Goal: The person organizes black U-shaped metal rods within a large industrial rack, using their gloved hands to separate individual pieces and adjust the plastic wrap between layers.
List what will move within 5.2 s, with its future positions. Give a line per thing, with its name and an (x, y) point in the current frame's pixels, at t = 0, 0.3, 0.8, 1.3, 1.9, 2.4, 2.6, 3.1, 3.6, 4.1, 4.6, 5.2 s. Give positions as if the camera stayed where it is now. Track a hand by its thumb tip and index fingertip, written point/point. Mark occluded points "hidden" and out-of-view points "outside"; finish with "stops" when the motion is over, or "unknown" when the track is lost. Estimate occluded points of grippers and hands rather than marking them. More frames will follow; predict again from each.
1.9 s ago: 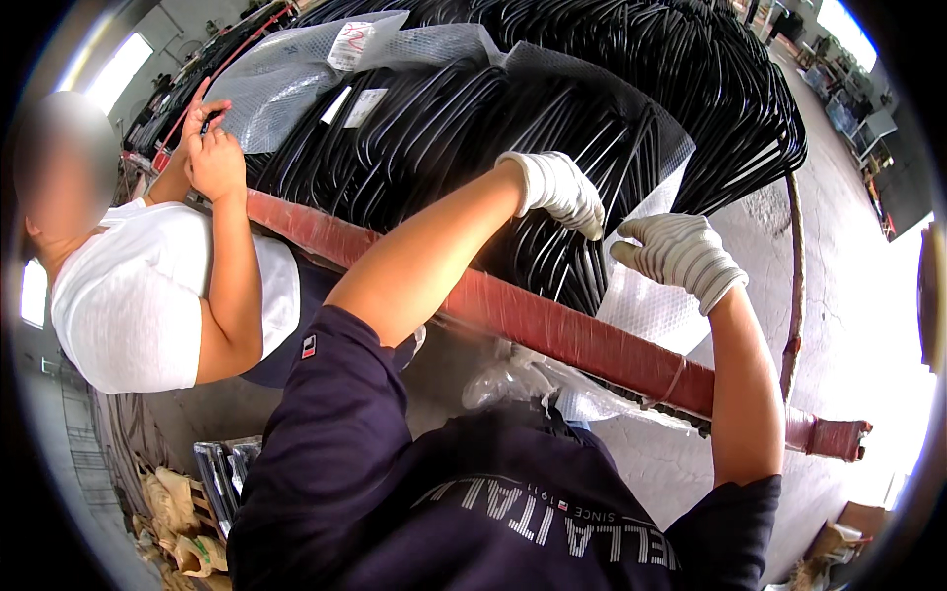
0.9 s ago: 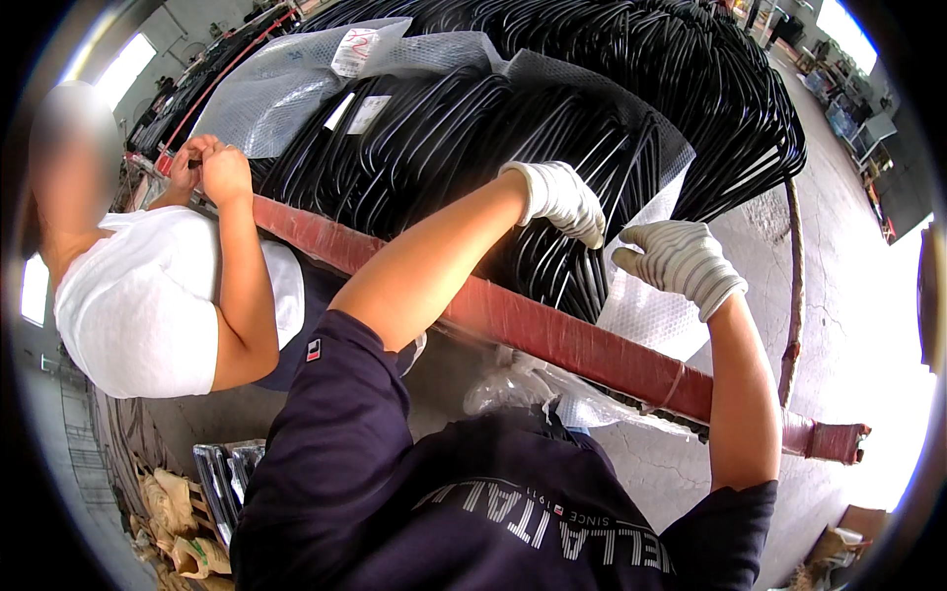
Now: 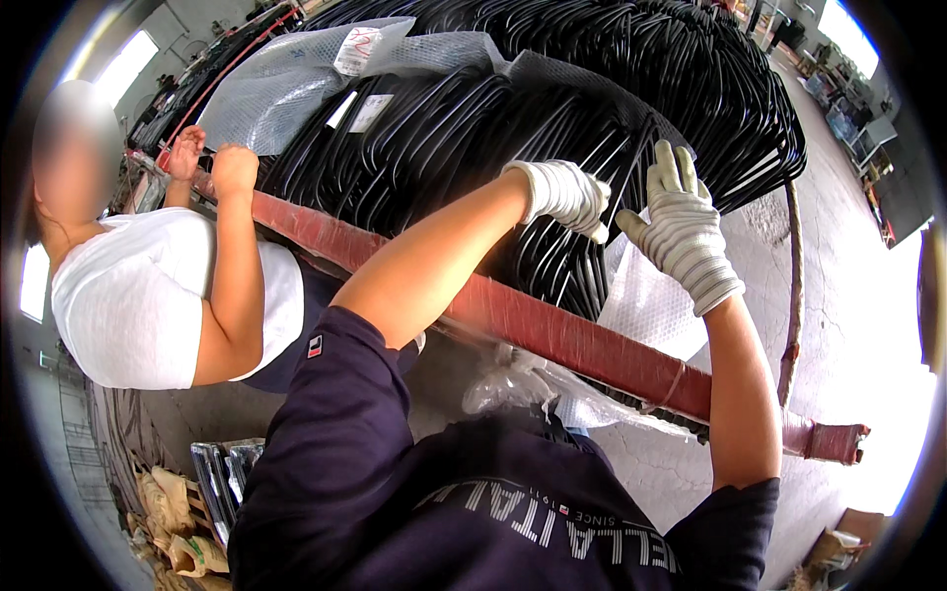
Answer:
left hand: (601, 243)/(594, 203) (599, 244)/(580, 214) (608, 249)/(603, 231) (594, 252)/(596, 224) (592, 254)/(589, 227) (582, 251)/(579, 228) (584, 250)/(580, 228) (592, 248)/(586, 223) (582, 218)/(613, 152) (629, 198)/(643, 179) (636, 183)/(658, 176) (623, 190)/(633, 187)
right hand: (630, 218)/(663, 157) (625, 222)/(658, 164) (617, 277)/(622, 245) (613, 269)/(621, 224) (600, 261)/(614, 206) (607, 265)/(610, 208) (606, 265)/(611, 214) (605, 272)/(609, 234) (611, 208)/(649, 133) (578, 246)/(594, 240) (592, 210)/(598, 185) (589, 210)/(613, 211)

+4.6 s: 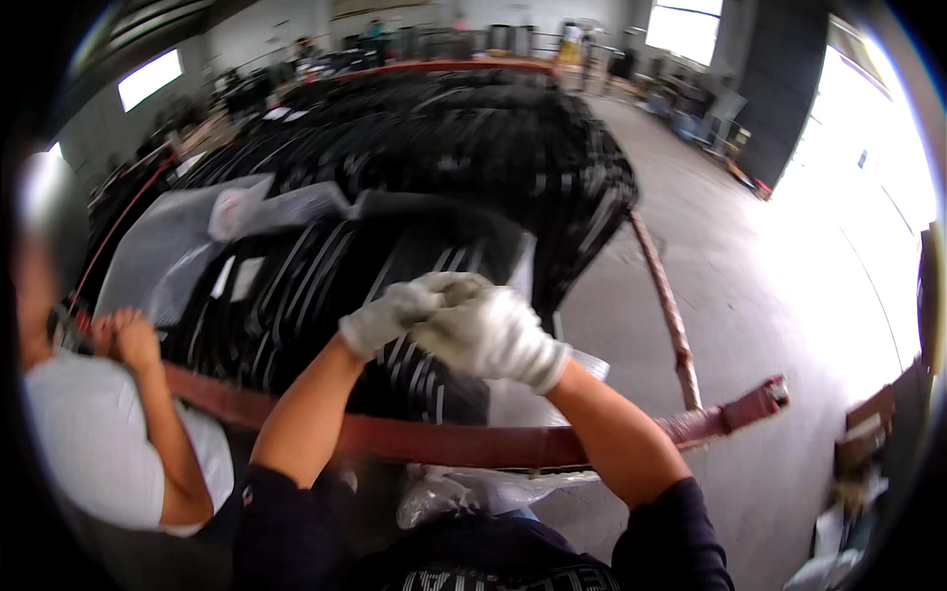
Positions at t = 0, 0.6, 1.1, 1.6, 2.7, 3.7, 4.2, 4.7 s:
left hand: (455, 300)/(477, 284) (446, 310)/(459, 301) (452, 291)/(457, 291) (466, 286)/(468, 305) (460, 364)/(455, 354) stops
right hand: (419, 338)/(421, 316) (407, 345)/(430, 336) (415, 354)/(419, 344) (423, 354)/(433, 345) (465, 365)/(481, 364) (463, 375)/(479, 372) (458, 380)/(469, 365) (474, 372)/(476, 355)

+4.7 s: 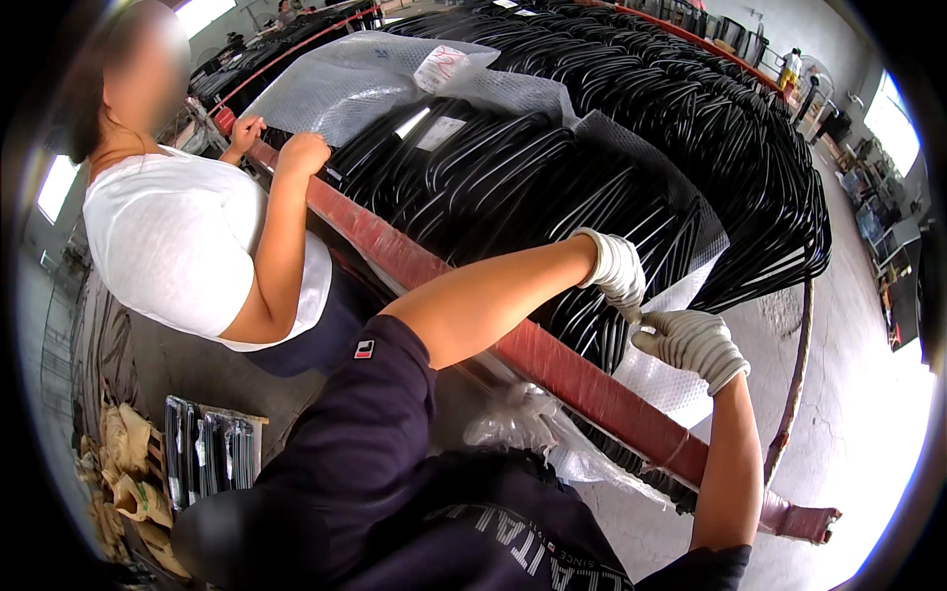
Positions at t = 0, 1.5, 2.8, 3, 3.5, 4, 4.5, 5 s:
left hand: (633, 322)/(620, 305) (635, 327)/(623, 309) (679, 251)/(684, 224) (677, 243)/(669, 229) (672, 248)/(664, 237) (683, 230)/(690, 194) (680, 215)/(669, 200) (676, 216)/(658, 212)
right hand: (641, 339)/(645, 323) (634, 339)/(646, 325) (661, 274)/(699, 207) (661, 274)/(693, 208) (668, 268)/(696, 203) (666, 271)/(704, 203) (658, 276)/(692, 210) (656, 279)/(690, 208)

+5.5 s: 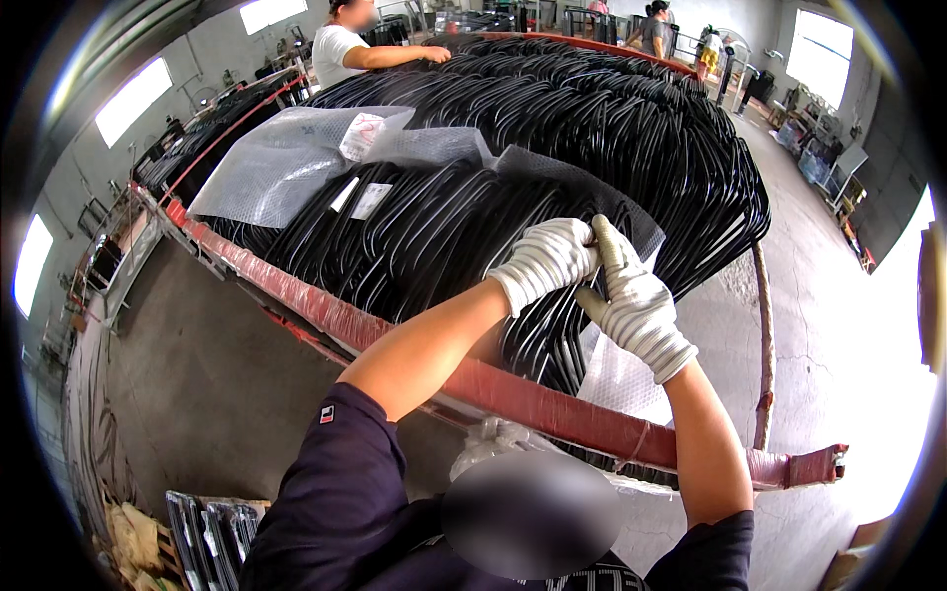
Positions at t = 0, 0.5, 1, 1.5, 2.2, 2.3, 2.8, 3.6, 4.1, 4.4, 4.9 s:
left hand: (604, 253)/(586, 253) (602, 285)/(582, 277) (575, 344)/(551, 329) (575, 347)/(551, 333) (569, 345)/(555, 332) (571, 346)/(555, 331) (573, 347)/(558, 329) (590, 315)/(590, 289) (583, 317)/(566, 303) (588, 328)/(567, 310) (567, 312)/(558, 302)
right hand: (589, 290)/(604, 218) (587, 305)/(603, 240) (572, 351)/(588, 318) (573, 352)/(588, 320) (574, 351)/(585, 317) (576, 352)/(586, 317) (575, 349)/(585, 316) (577, 325)/(589, 255) (587, 317)/(583, 255) (584, 310)/(580, 262) (573, 310)/(573, 265)

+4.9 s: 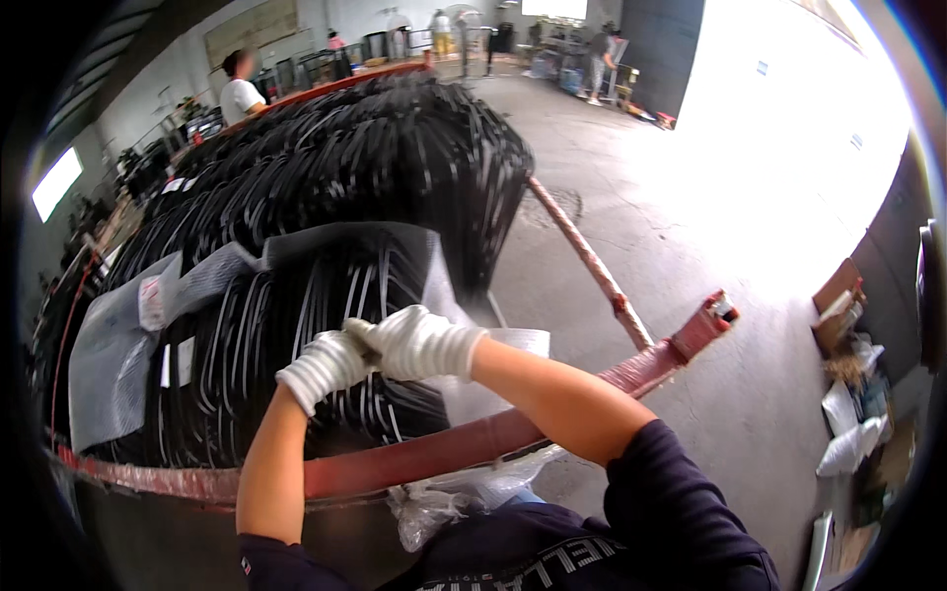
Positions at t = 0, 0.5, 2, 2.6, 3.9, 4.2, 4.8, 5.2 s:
left hand: (378, 363)/(369, 357) (361, 360)/(349, 363) (366, 371)/(356, 364) (364, 367)/(352, 364) (325, 350)/(329, 340) (337, 359)/(337, 359) (342, 346)/(336, 346) (368, 349)/(368, 349)
right hand: (373, 363)/(352, 324) (370, 361)/(358, 324) (370, 370)/(352, 321) (370, 367)/(353, 321) (411, 399)/(390, 368) (410, 388)/(392, 360) (403, 374)/(381, 339) (418, 359)/(415, 331)

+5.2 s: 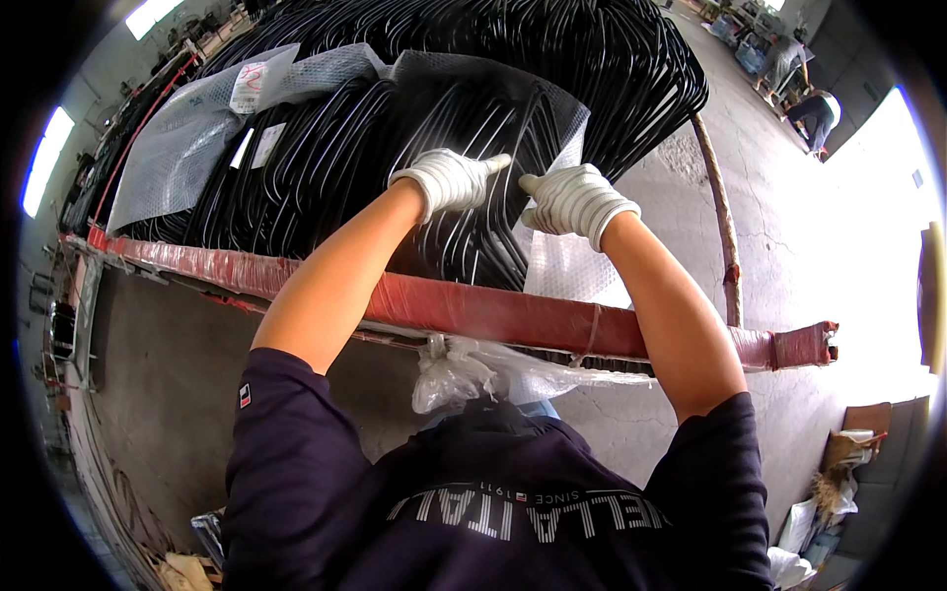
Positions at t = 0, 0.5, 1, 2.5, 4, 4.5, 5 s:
bunch of black U-shaped metal rods: (518, 189) (518, 189) (518, 189) (518, 189) (518, 189) (516, 183) (499, 185)
left hand: (479, 186)/(477, 187) (471, 187)/(478, 182) (466, 156)/(428, 192) (374, 175)/(381, 171) (380, 161)/(397, 147) (425, 149)/(425, 141) (485, 191)/(491, 186)
right hand: (532, 216)/(539, 188) (528, 219)/(526, 180) (517, 222)/(505, 167) (480, 237)/(449, 187) (486, 230)/(456, 176) (515, 239)/(511, 221) (525, 186)/(518, 183)

